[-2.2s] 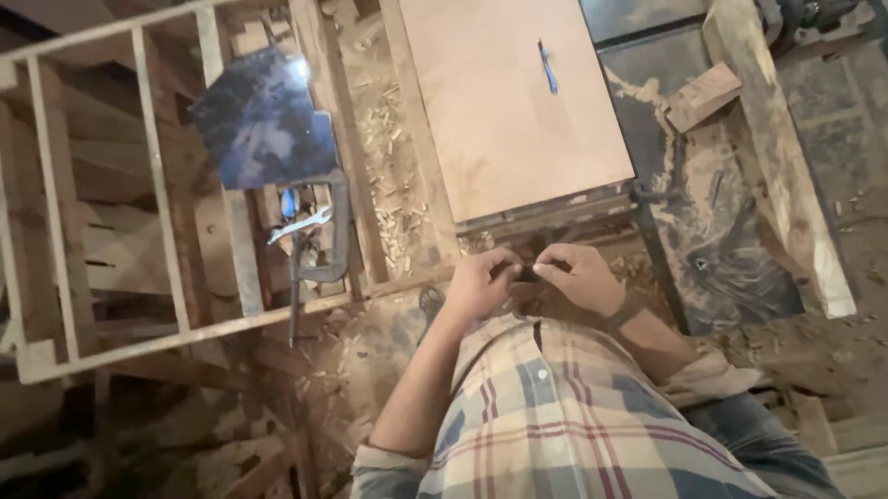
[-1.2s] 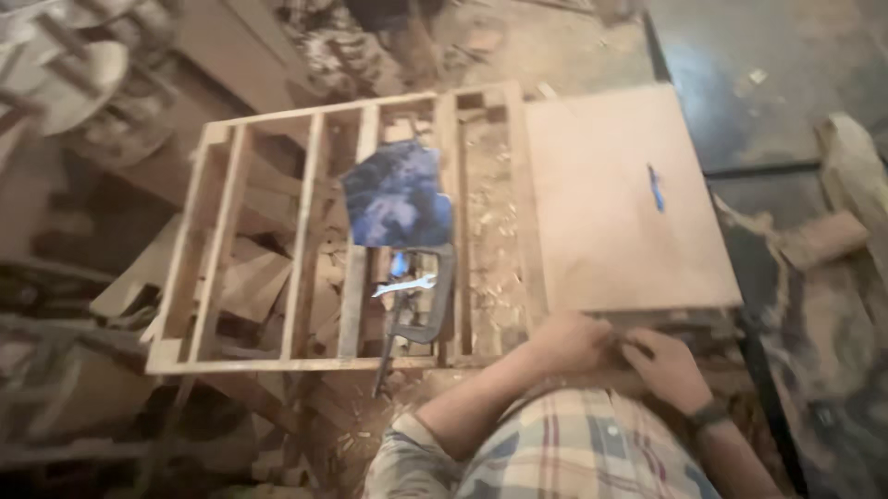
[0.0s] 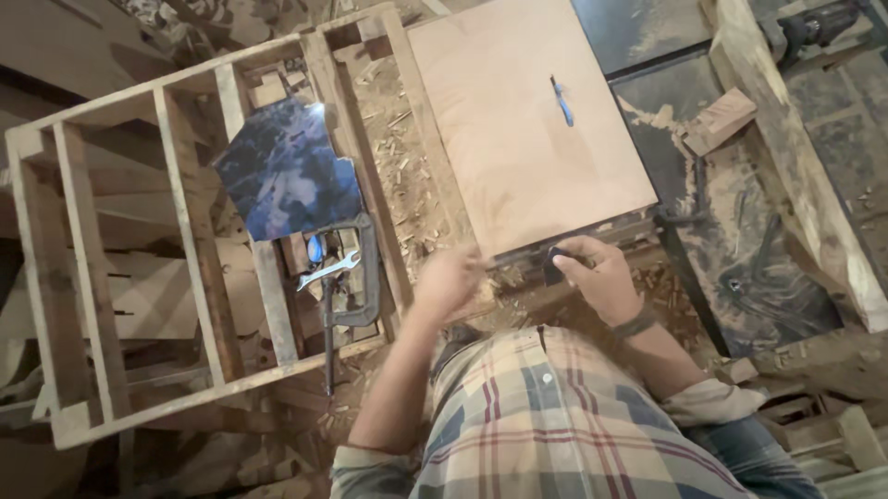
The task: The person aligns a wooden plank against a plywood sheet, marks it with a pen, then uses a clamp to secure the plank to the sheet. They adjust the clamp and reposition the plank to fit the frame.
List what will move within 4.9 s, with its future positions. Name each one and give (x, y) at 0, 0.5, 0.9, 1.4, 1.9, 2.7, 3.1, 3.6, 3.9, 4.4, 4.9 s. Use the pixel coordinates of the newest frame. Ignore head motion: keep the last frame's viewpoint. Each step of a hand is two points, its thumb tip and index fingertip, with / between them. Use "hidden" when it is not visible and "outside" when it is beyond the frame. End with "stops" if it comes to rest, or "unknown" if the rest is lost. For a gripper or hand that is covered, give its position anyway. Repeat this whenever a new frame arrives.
small dark laminate chip: (552, 268) (538, 272) (541, 281) (546, 266) (544, 279) (537, 275) (541, 277) (549, 268) (541, 271) (545, 280) (551, 274)
left hand: (479, 272)/(476, 265) (532, 283)/(520, 286) (538, 294)/(530, 299) (508, 274)/(509, 272) (540, 300)/(525, 302) (518, 267)/(512, 270) (536, 282)/(520, 287) (463, 245)/(463, 248) (514, 268)/(512, 270) (535, 281)/(535, 280) (540, 287)/(542, 281)
right hand: (557, 261)/(555, 250) (545, 276)/(544, 267) (544, 281)/(545, 276) (556, 265)/(552, 260) (547, 284)/(554, 279) (546, 275)/(542, 269) (544, 282)/(540, 277) (557, 258)/(552, 259) (552, 266)/(546, 262) (553, 288)/(552, 280) (558, 285)/(555, 278)

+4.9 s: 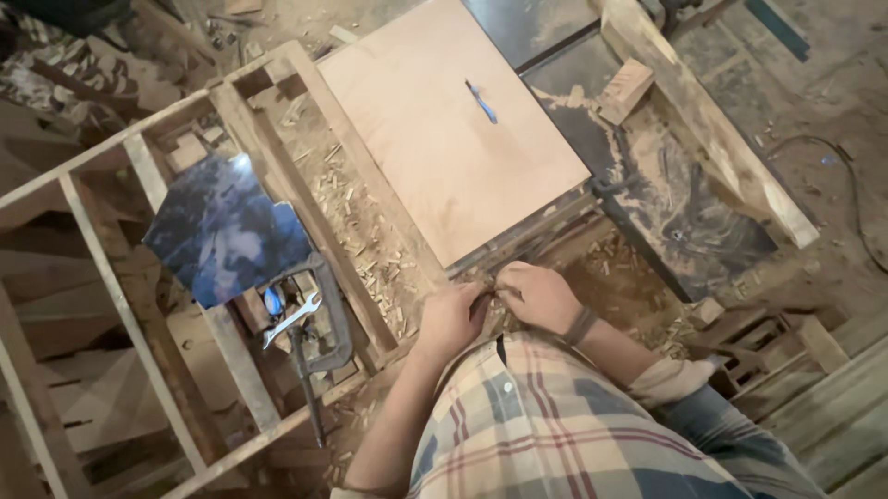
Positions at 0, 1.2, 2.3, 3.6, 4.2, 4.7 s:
small dark laminate chip: (493, 287) (603, 249) (509, 239) (654, 202) stops
small dark laminate chip: hidden hidden hidden (553, 237) (715, 256) (734, 229)
left hand: (486, 301)/(487, 294) (633, 230)/(631, 228) (494, 257)/(485, 255) (523, 255)/(523, 249) (562, 258)/(558, 256) (608, 245)/(604, 244)
right hand: (502, 295)/(499, 289) (697, 260)/(702, 255) (508, 245)/(503, 233) (573, 236)/(559, 234) (707, 243)/(713, 244) (723, 227)/(738, 220)

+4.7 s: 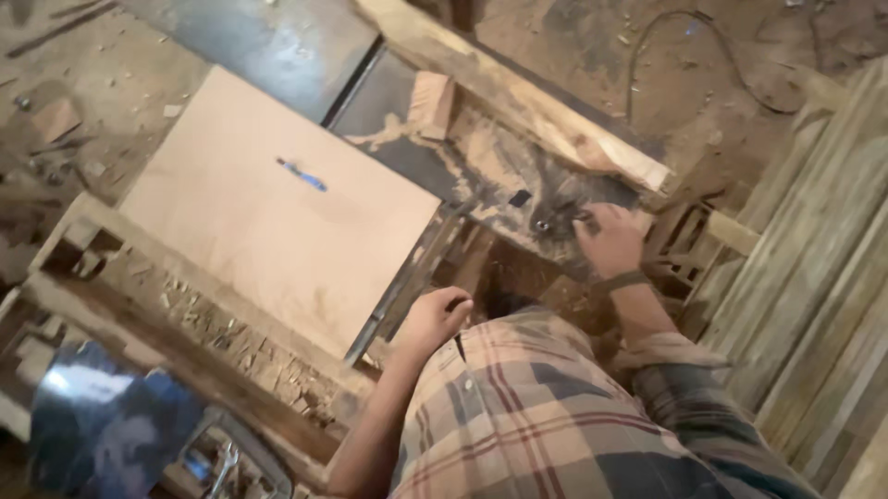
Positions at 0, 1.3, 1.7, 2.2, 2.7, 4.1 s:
long wooden plank: (511, 97) (456, 83) (485, 99) (349, 176) (337, 261) (359, 263)
hooked metal bolt: hidden (369, 263) (374, 292) (382, 355) (386, 444) (385, 475)
left hand: (469, 303)/(467, 299) (380, 278)/(395, 276) (380, 311)/(388, 306) (376, 384)/(378, 362) (371, 475)/(375, 452) outside/(376, 481)
right hand: (575, 222)/(585, 209) (540, 170)/(559, 120) (534, 116)/(530, 135) (382, 197)/(347, 147) (394, 276)/(315, 228) (422, 283)/(354, 231)

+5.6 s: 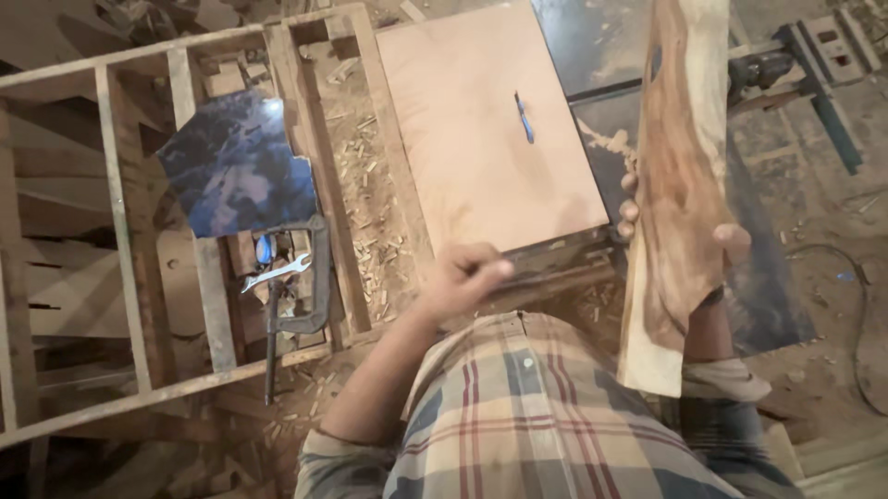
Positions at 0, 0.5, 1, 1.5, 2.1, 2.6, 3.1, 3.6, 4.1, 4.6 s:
long wooden plank: (680, 180) (798, 201) (629, 252) (620, 296) (624, 292) (610, 292) (597, 309) (571, 303) (558, 318) (550, 311)
hooked metal bolt: (520, 280) (476, 309) (502, 307) (502, 172) (499, 193) (498, 184) (507, 178) (431, 211) (416, 231) (407, 231)
small metal nut: hidden hidden hidden hidden hidden hidden hidden (745, 325) (706, 301) (673, 279)
left hand: (505, 267)/(499, 281) (457, 339)/(475, 286) (495, 315)/(509, 296) (480, 195)/(490, 171) (489, 217)/(501, 194) (489, 182)/(495, 172) (482, 199)/(485, 178) (423, 233)/(425, 222) (407, 252)/(412, 241) (394, 249)/(398, 235)
right hand: (720, 232)/(653, 171) (756, 296)/(718, 252) (663, 388)/(650, 334) (673, 418)/(639, 375) (670, 405)/(638, 358) (662, 381)/(646, 331) (632, 367)/(629, 313) (613, 336)/(598, 286) (656, 309)/(664, 284) (663, 287)/(661, 282)

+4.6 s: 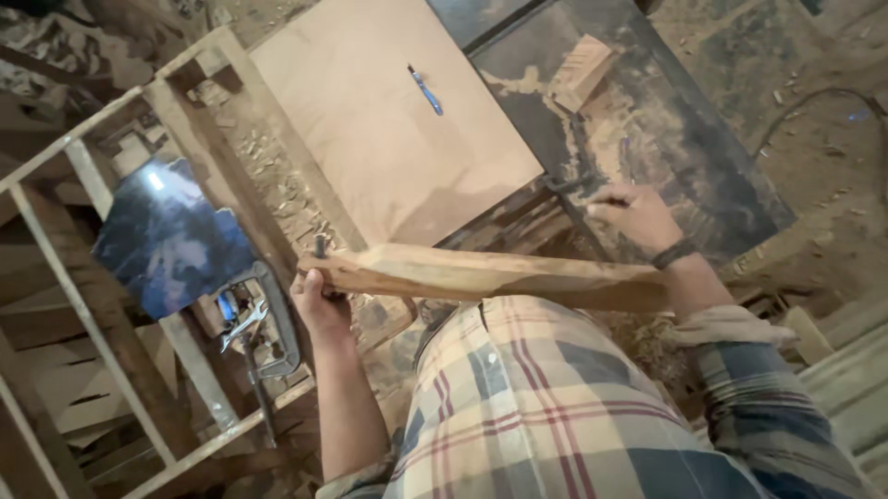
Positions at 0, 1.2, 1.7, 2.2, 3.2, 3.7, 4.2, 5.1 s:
long wooden plank: (493, 274) (448, 281) (448, 271) (449, 267) (499, 263) (485, 248) (447, 220) (461, 167)
hooked metal bolt: (320, 252) (337, 246) (339, 230) (344, 224) (369, 225) (360, 217) (317, 179) (336, 113)
small metal nut: (594, 202) (314, 243) (307, 229) (322, 222) (367, 196) (368, 184) (323, 140) (367, 64)
left hand: (313, 276)/(315, 259) (338, 261)/(345, 256) (340, 248)/(347, 247) (342, 242)/(349, 237) (344, 217)/(358, 211) (350, 222)/(352, 215) (458, 255)/(469, 231) (328, 282)/(326, 282)
right hand: (595, 210)/(593, 204) (355, 227)/(336, 221) (341, 218)/(328, 192) (366, 218)/(337, 178) (572, 290)/(584, 267) (565, 284)/(577, 275) (508, 263)/(526, 253) (557, 282)/(572, 273)

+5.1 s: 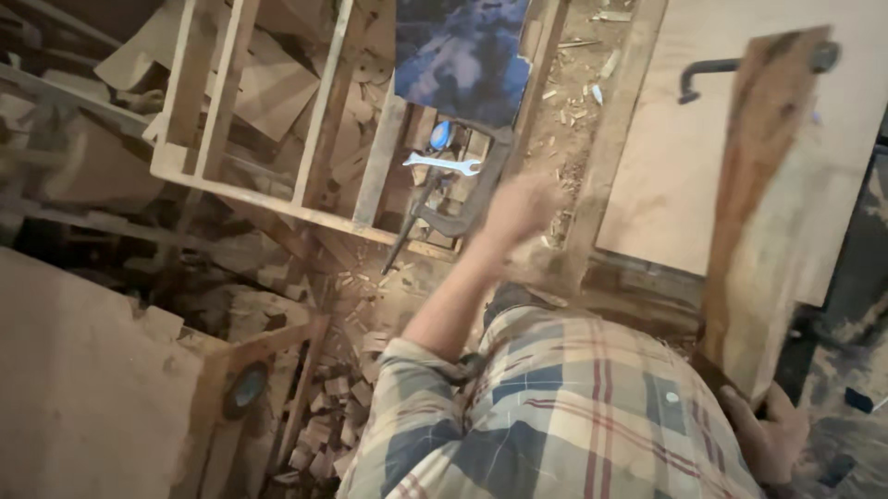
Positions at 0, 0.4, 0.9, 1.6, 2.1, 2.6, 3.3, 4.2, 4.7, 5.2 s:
long wooden plank: (756, 222) (837, 219) (736, 187) (810, 78) (771, 109) (766, 93) (730, 100) (732, 95) (734, 104) (731, 103)
hooked metal bolt: (715, 67) (820, 11) hidden hidden hidden hidden hidden hidden hidden hidden
small metal nut: (824, 57) (822, 5) outside outside outside outside outside hidden hidden hidden
left hand: (561, 198)/(556, 195) (490, 171)/(485, 169) (765, 176)/(751, 174) outside/(858, 11) outside/(768, 9) outside outside outside outside outside
right hand: (728, 391)/(744, 398) (749, 355)/(753, 376) (673, 366)/(707, 350) (707, 269)/(724, 264) (705, 271)/(713, 281) (675, 307)/(698, 292) (651, 307)/(684, 311) (643, 310)/(662, 310) (653, 290)/(673, 292) (654, 291)/(677, 299)

